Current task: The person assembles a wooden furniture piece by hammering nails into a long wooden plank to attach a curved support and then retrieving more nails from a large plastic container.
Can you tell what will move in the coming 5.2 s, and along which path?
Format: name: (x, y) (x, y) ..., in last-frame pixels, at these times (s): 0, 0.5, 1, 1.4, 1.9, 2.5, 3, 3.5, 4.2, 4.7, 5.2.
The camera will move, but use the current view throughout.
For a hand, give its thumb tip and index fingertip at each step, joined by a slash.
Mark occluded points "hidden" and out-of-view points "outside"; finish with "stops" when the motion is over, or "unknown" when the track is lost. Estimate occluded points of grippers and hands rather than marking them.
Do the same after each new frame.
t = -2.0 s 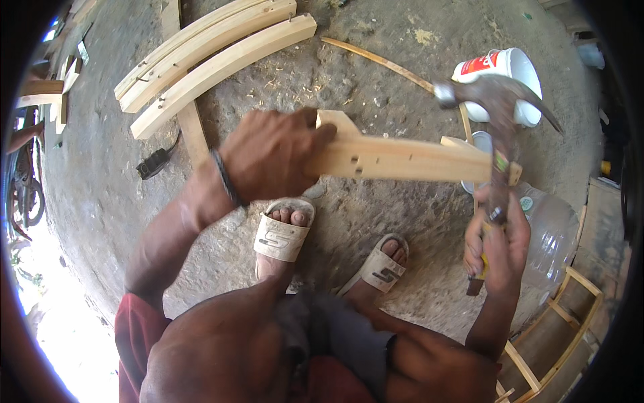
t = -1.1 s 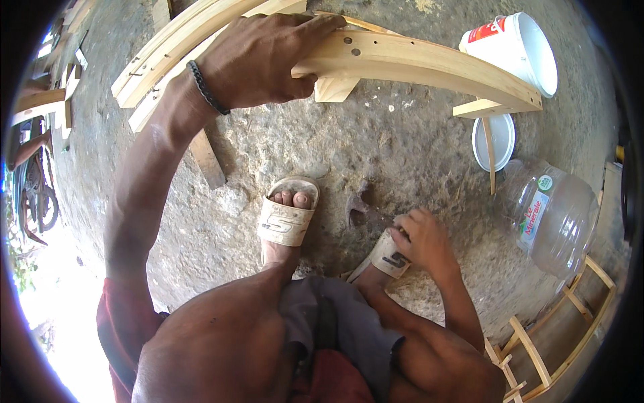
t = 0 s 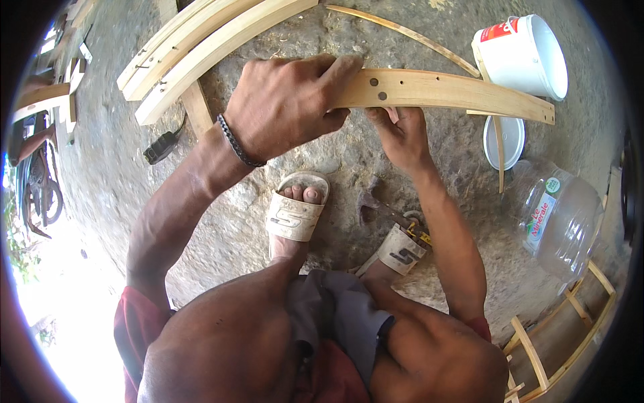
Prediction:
curved wooden plank with support blocks: (438, 90) (433, 105) (429, 92) (426, 85) (414, 71) (420, 82) (432, 87) (427, 85) (434, 98) (436, 90) (438, 77)
thin wooden stick: (498, 131) (498, 131) (498, 131) (498, 131) (494, 119) (575, 186) (539, 161) (490, 157) (500, 167) stops
white bucket lid: (503, 141) (503, 141) (503, 141) (503, 141) (503, 141) (541, 158) (527, 126) stops
left hand: (339, 106)/(355, 61) (335, 126)/(347, 87) (335, 123)/(332, 86) (325, 120)/(320, 81) (315, 117)/(307, 74) (317, 121)/(308, 80) (336, 122)/(349, 77) (339, 118)/(346, 75) (350, 129)/(370, 85) (355, 125)/(370, 85) (342, 120)/(357, 80)
right hand: (366, 107)/(362, 89) (355, 124)/(359, 92) (352, 130)/(351, 106) (467, 129)/(474, 131) (493, 136)/(502, 135) (548, 188)/(544, 183) (531, 163)/(527, 157) (480, 203)/(490, 197) (354, 124)/(354, 103) (361, 120)/(355, 106) (405, 152)/(425, 123)

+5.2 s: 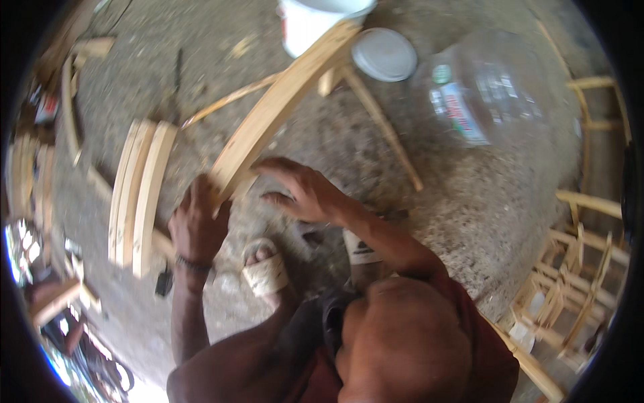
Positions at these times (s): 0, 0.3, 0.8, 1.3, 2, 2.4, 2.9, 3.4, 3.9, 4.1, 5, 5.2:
curved wooden plank with support blocks: (277, 104) (276, 100) (288, 90) stops
large clear plastic container of nails: (481, 93) (483, 91) (464, 130) (461, 137) (464, 121) (470, 126) (467, 132) (462, 126) (458, 130) (459, 134) (479, 92) (486, 98)
small bunch of nails: hidden hidden hidden hidden hidden hidden hidden (521, 137) (537, 139) (528, 140) (578, 179) (539, 164)
left hand: (224, 202)/(206, 176) (231, 209)/(200, 161) (319, 163)/(385, 122) (438, 190)/(459, 176) (441, 177)/(471, 164) (445, 173)/(475, 162) (443, 175)/(470, 163) (437, 172)/(463, 159) (423, 172)/(455, 163) (422, 177)/(454, 169) (487, 105)/(511, 88) (499, 114)/(526, 101)
right hand: (270, 188)/(266, 158) (521, 97)/(545, 95) (447, 187)/(463, 180) (459, 224)/(461, 201) (476, 96)/(475, 92) (480, 107)/(478, 102) (480, 119)/(483, 118) (541, 161)/(544, 148) (548, 156)/(551, 154) (543, 150)/(545, 145) (588, 180)/(577, 167) (549, 170)/(535, 154)

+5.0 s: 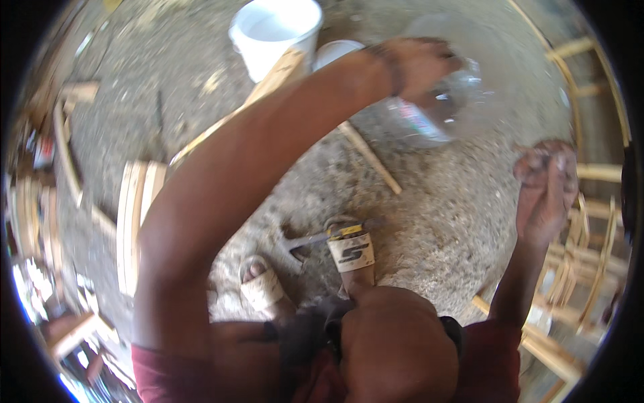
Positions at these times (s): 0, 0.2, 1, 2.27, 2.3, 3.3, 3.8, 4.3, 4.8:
large clear plastic container of nails: (443, 86) (438, 93) (458, 90) (446, 141) (448, 144) (455, 140) (450, 134) stops
small bunch of nails: (543, 157) (497, 150) hidden hidden hidden hidden hidden hidden hidden
left hand: (436, 101)/(460, 76) (450, 107)/(478, 86) (351, 123)/(383, 91) (381, 188)/(390, 185) (382, 189)/(392, 187) (398, 185)/(408, 181) (393, 182)/(403, 178) (393, 183)/(405, 178) (387, 181)/(400, 178)
right hand: (555, 155)/(540, 144) (509, 154)/(490, 141) (475, 115)/(492, 121) (426, 149)/(426, 135) (428, 145)/(429, 132) (396, 90)/(393, 81) (443, 142)/(440, 133) (492, 177)/(492, 165) (425, 143)/(421, 134)

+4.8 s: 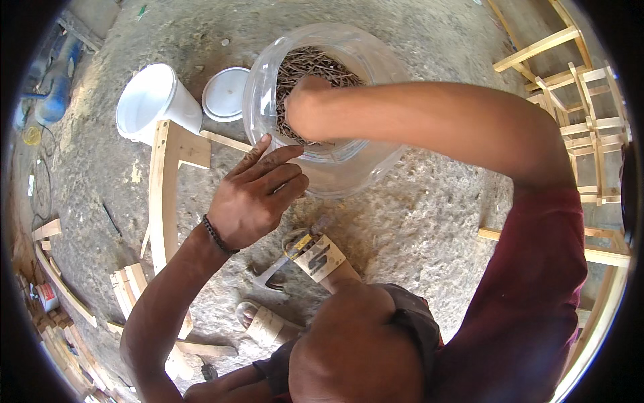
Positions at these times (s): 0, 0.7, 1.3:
large clear plastic container of nails: (326, 109) (334, 97) (333, 94)
left hand: (287, 192)/(297, 183) (302, 181)/(308, 167) (304, 179)/(311, 163)
right hand: (324, 126)/(318, 119) (306, 81)/(292, 80) (292, 90)/(287, 88)

